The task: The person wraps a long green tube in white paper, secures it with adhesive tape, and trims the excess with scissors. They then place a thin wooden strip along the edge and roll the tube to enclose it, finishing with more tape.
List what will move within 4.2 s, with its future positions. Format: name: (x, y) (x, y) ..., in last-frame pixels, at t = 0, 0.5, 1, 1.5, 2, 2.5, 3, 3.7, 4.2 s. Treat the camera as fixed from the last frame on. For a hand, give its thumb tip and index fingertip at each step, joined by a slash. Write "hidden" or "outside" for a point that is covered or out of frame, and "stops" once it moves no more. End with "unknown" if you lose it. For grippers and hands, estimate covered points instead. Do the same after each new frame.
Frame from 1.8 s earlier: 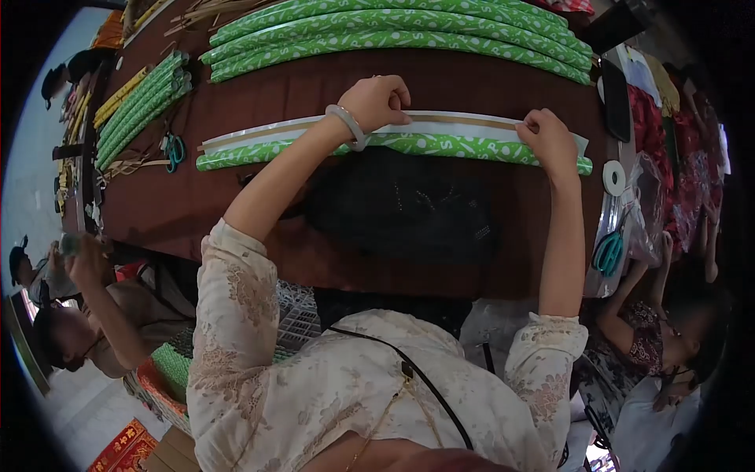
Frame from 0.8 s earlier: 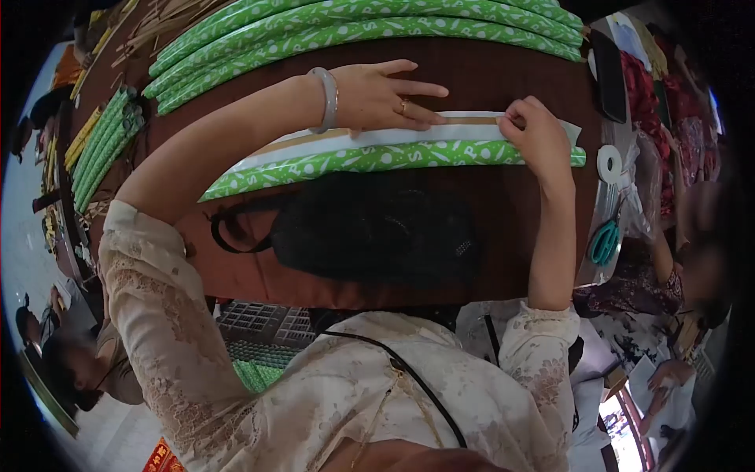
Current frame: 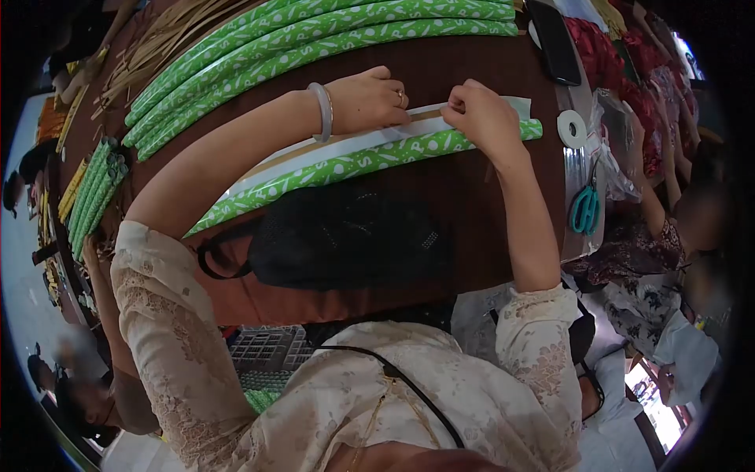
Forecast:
thin brown wooden strip: (348, 132) (352, 128) (351, 131) (354, 132) (375, 127) (400, 120) (405, 117) (416, 117) (413, 120)
left hand: (384, 122)/(406, 121) (384, 127)/(425, 114) (386, 125)/(427, 117) (384, 124)/(427, 115) (388, 125)/(429, 115) (378, 129)/(426, 114) (384, 126)/(426, 116) (387, 124)/(419, 115) (377, 129)/(426, 118)
right hand: (450, 110)/(459, 113) (450, 114)/(460, 111) (450, 110)/(460, 108) (477, 123)/(489, 110) (523, 115)/(526, 117) (534, 110)/(533, 109) (526, 107)/(528, 105) (536, 104)/(542, 96) (511, 114)/(509, 110)

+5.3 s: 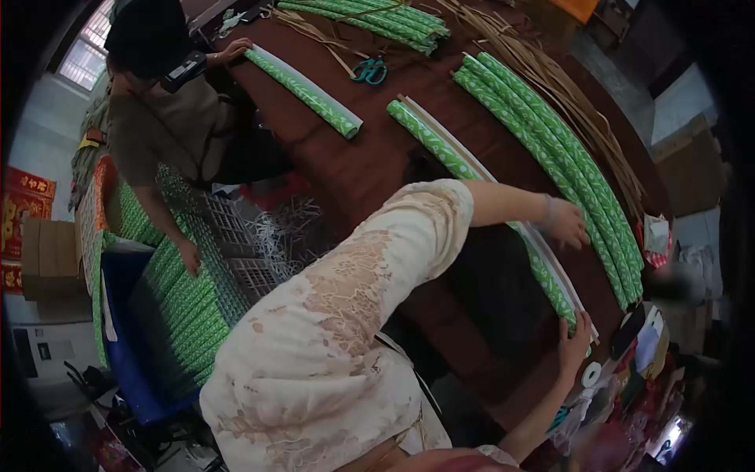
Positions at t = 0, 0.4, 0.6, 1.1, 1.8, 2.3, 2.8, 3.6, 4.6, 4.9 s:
green patterned paper roll: (519, 227) (511, 230) (503, 225) (523, 213) (509, 232) (505, 228) (504, 222) (505, 223) (499, 236) (499, 235)
thin brown wooden strip: (531, 227) (514, 221) stops
left hand: (561, 248)/(579, 246) (462, 147)/(471, 139) (429, 153)/(448, 142) (443, 125)/(461, 117) (436, 143)/(451, 133) (431, 140)/(447, 129) (433, 143)/(449, 134) (433, 149)/(451, 139) (433, 143)/(461, 139) (432, 142)/(452, 135)
right hand: (566, 320)/(578, 310) (565, 321)/(578, 311) (563, 321)/(577, 312) (583, 313)/(601, 310) (565, 318)/(581, 311) (566, 317)/(580, 311) (569, 314)/(582, 307) (562, 310)/(574, 300) stops

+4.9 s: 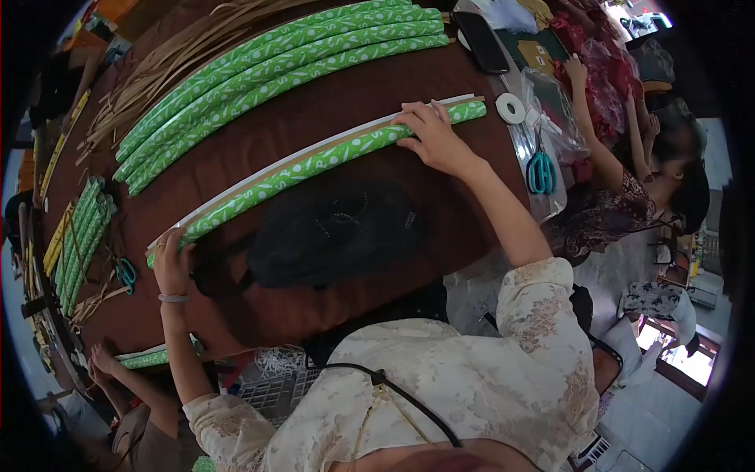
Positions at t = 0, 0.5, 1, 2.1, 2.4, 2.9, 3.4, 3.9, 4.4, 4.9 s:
green patterned paper roll: (307, 166) (311, 160) (323, 146) (305, 167) (303, 162) (315, 150) (316, 151) (312, 152) (300, 160) (289, 166)
left hand: (186, 246)/(180, 226) (182, 241)/(180, 220) (198, 227)/(196, 199) (218, 221)/(224, 201) (216, 217)/(225, 189) (207, 210)/(217, 187) stops
right hand: (403, 141)/(398, 121) (403, 140)/(395, 117) (399, 129)/(392, 115) (400, 131)/(389, 121) (398, 123)/(392, 119) (411, 114)/(403, 102) (470, 99)/(466, 84) (477, 102)/(499, 87) (418, 132)/(411, 97) (402, 134)/(374, 133)

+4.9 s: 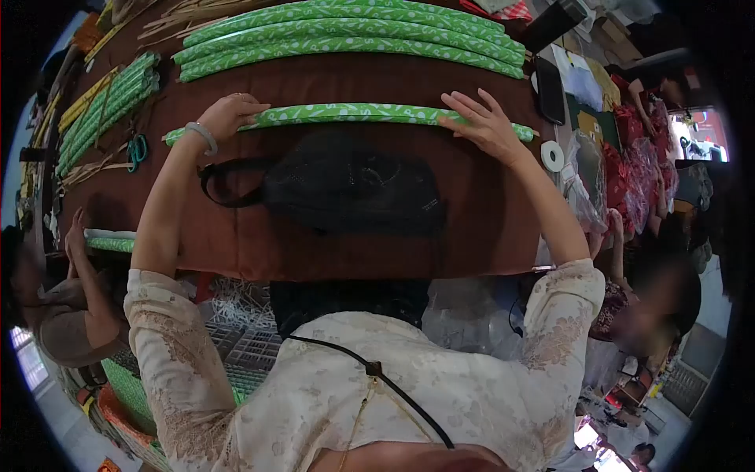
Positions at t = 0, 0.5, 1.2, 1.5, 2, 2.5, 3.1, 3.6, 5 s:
green patterned paper roll: (348, 112) (338, 114) (321, 113) (320, 114) (311, 115) (290, 115) (286, 114) (282, 118) (234, 127)
left hand: (250, 121)/(270, 104) (249, 121)/(269, 108) (253, 119)/(268, 107) (252, 120)/(269, 106) (252, 120)/(268, 107) (247, 123)/(264, 108) (250, 120)/(262, 110) (274, 113)/(270, 77) (157, 126)/(153, 126)
right hand: (458, 131)/(438, 116) (427, 134)/(398, 123) (399, 135)/(365, 123) (374, 127)/(340, 108) (347, 127)/(308, 113) (313, 128)/(273, 109) (300, 130)/(261, 124) (309, 124)/(280, 94) (288, 132)/(247, 107)

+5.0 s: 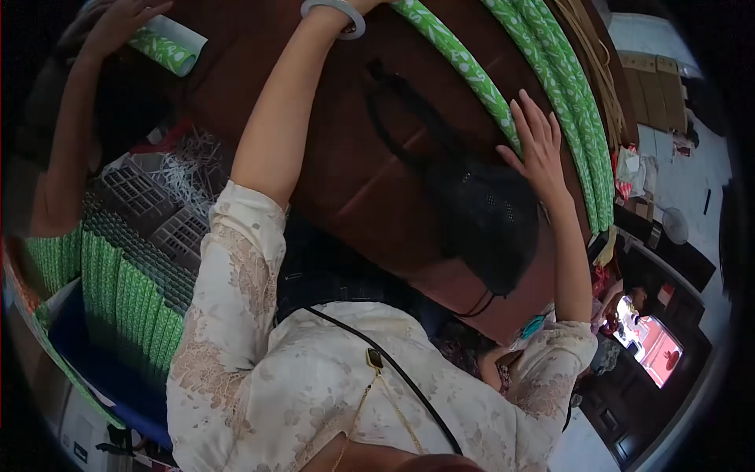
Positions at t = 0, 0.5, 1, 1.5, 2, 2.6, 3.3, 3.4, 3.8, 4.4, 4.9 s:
green patterned paper roll: (486, 92) (482, 84) (485, 84) (468, 69) (476, 68) (492, 89) (501, 109) (499, 110) (509, 124) (573, 202) (547, 273)
left hand: outside outside outside outside outside outside outside outside outside (591, 217)/(573, 169) (572, 255)/(568, 239)
right hand: (503, 142)/(515, 100) (464, 87)/(453, 54) (477, 95)/(475, 59) (445, 61)/(444, 22) (446, 43)/(460, 1) (478, 44)/(477, 38) (479, 46)/(471, 39) (518, 70)/(509, 59) (550, 205)/(563, 188) (566, 293)/(585, 288) (532, 342)/(548, 339)

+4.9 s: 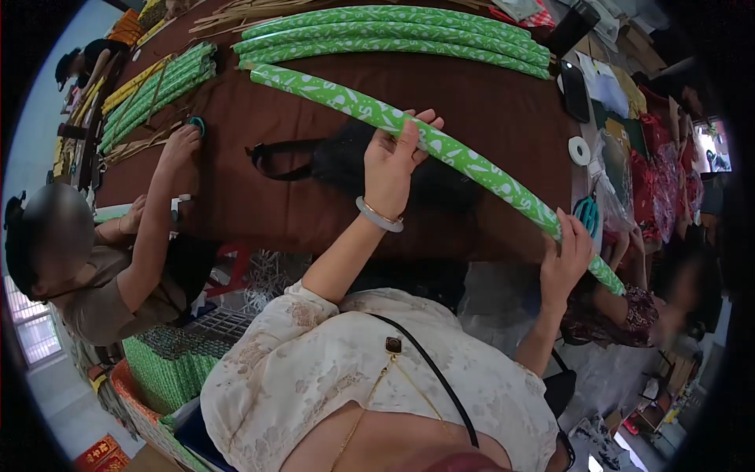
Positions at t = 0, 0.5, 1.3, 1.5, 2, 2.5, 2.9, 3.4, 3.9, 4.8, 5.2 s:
green patterned paper roll: (454, 153) (440, 150) (422, 136) (424, 138) (437, 1) (399, 18) stops
left hand: (408, 121)/(415, 113) (356, 110)/(359, 99) (251, 115)/(265, 109) (238, 111)/(252, 102) (261, 105)/(243, 93) stops
right hand: (548, 231)/(560, 212) (544, 223)/(553, 203) (535, 205)/(541, 184) (536, 196)/(539, 174) (483, 23)/(485, 7) (449, 14)/(447, 11) (444, 8)/(446, 8) (421, 10)/(422, 5) (393, 34)/(384, 27) (534, 193)/(533, 186) (538, 207)/(538, 201)

